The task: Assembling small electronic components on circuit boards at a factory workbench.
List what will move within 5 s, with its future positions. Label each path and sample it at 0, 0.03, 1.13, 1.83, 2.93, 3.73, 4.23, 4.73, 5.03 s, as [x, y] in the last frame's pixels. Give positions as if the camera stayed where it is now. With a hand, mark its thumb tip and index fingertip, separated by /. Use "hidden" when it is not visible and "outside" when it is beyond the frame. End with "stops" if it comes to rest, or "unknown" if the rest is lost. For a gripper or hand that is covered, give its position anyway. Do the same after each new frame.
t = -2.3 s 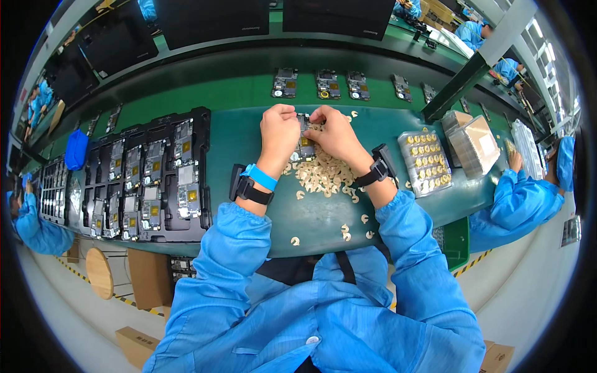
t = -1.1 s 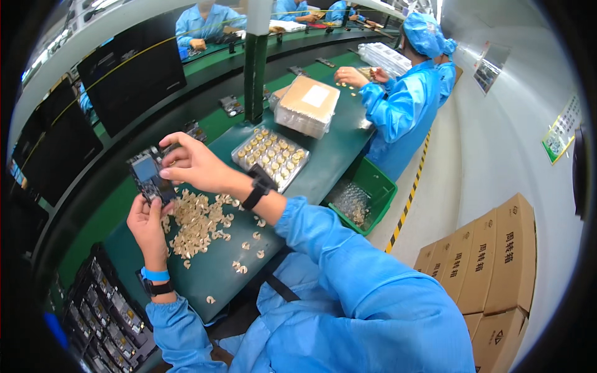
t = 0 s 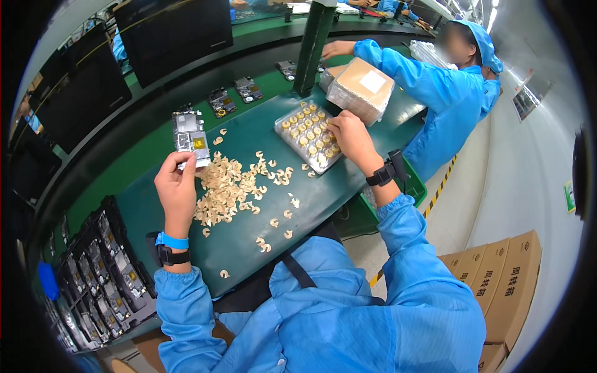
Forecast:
dark circuit board with metal shields: [190, 138] [192, 139] [224, 141] [221, 145] [212, 141] [217, 142] [227, 144] [238, 135] [237, 140]
yellow-rimmed coin cell: hidden hidden [232, 168] [236, 161] [216, 154] [217, 155] [223, 154] [228, 163] [227, 162]
left hand: [190, 158]/[193, 156] [192, 158]/[194, 156] [225, 166]/[226, 163] [226, 165]/[226, 162] [214, 159]/[214, 153] [215, 160]/[221, 156] [216, 165]/[218, 150] [218, 165]/[220, 143] [217, 164]/[222, 142]
right hand: [330, 128]/[331, 123] [330, 128]/[330, 123] [241, 169]/[241, 165] [243, 164]/[243, 163] [255, 156]/[263, 157] [229, 162]/[227, 154] [230, 156]/[232, 152] [236, 161]/[237, 158] [235, 160]/[239, 160]

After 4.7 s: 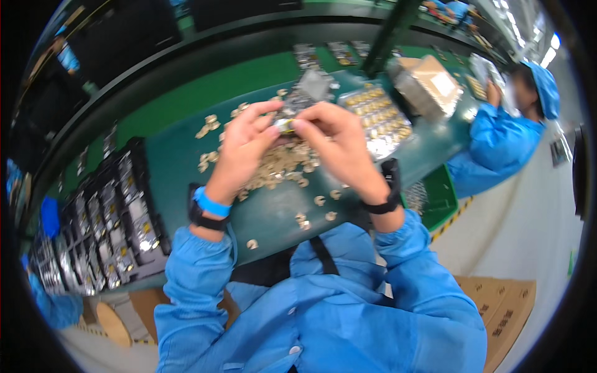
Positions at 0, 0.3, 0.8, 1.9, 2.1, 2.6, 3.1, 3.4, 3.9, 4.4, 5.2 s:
dark circuit board with metal shields: [304, 99] [307, 102] [307, 97] [303, 91] [303, 89] [303, 89] [300, 90] [296, 88] [291, 87] [284, 85] [265, 89]
yellow-rimmed coin cell: [286, 126] [287, 124] [285, 122] [281, 120] [281, 120] [279, 118] [278, 118] [273, 117] [267, 114] [263, 113] hidden
right hand: [297, 126]/[297, 123] [295, 124]/[299, 126] [292, 124]/[297, 124] [288, 121]/[293, 119] [287, 120]/[293, 119] [286, 120]/[291, 120] [284, 120]/[289, 121] [285, 120]/[285, 114] [286, 128]/[277, 118] [282, 125]/[272, 115] [257, 115]/[277, 89]

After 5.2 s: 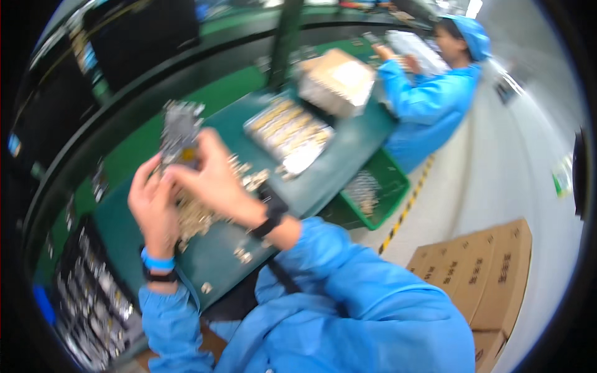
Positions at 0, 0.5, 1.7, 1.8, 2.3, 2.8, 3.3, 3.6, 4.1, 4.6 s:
dark circuit board with metal shields: [181, 136] [185, 143] [180, 114] [180, 113] [182, 104] [200, 97] stops
yellow-rimmed coin cell: hidden hidden [187, 123] [188, 121] [197, 114] [206, 106] stops
dark circuit board with metal shields: [114, 300] [114, 300] [114, 300] [114, 300] [114, 300] [114, 300] [110, 290] [108, 282] [115, 271] [111, 295]
left hand: [165, 173]/[157, 154] [169, 176]/[164, 160] [171, 175]/[170, 165] [170, 174]/[170, 164] [167, 174]/[168, 166] [141, 182]/[139, 171] [120, 294]/[105, 292] [119, 291]/[103, 286] [129, 283]/[117, 278] [121, 301]/[112, 301]
right hand: [172, 168]/[184, 137] [177, 171]/[181, 145] [190, 98]/[201, 108] [188, 100]/[199, 114] [182, 105]/[189, 115] [166, 167]/[183, 163] [154, 176]/[163, 172] [186, 163]/[198, 161] [295, 173]/[299, 161] [296, 174]/[301, 168]

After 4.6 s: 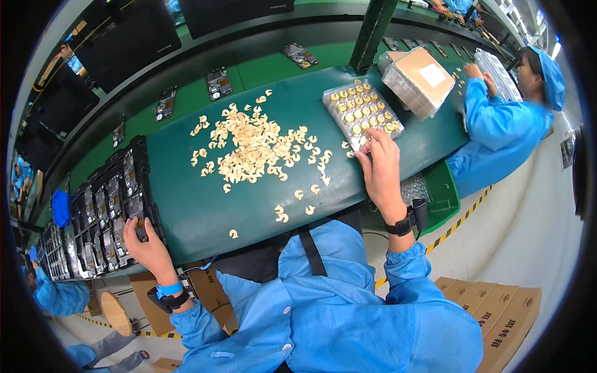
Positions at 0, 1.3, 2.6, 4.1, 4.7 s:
yellow-rimmed coin cell: hidden hidden [277, 230] [253, 233] [254, 242]
left hand: [144, 223]/[135, 219] [207, 231]/[199, 221] [269, 233]/[275, 235] [246, 235]/[254, 230] [244, 244]/[253, 242]
right hand: [361, 155]/[367, 150] [395, 135]/[392, 129] [287, 227]/[284, 229] [298, 187]/[300, 195] [264, 238]/[254, 235]

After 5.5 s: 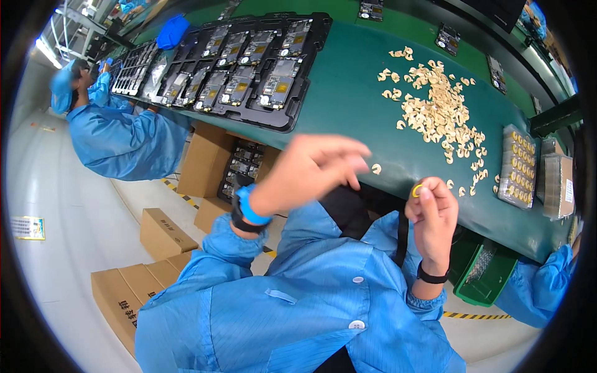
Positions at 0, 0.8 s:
left hand: [357, 164]/[366, 154] [272, 89]/[263, 87]

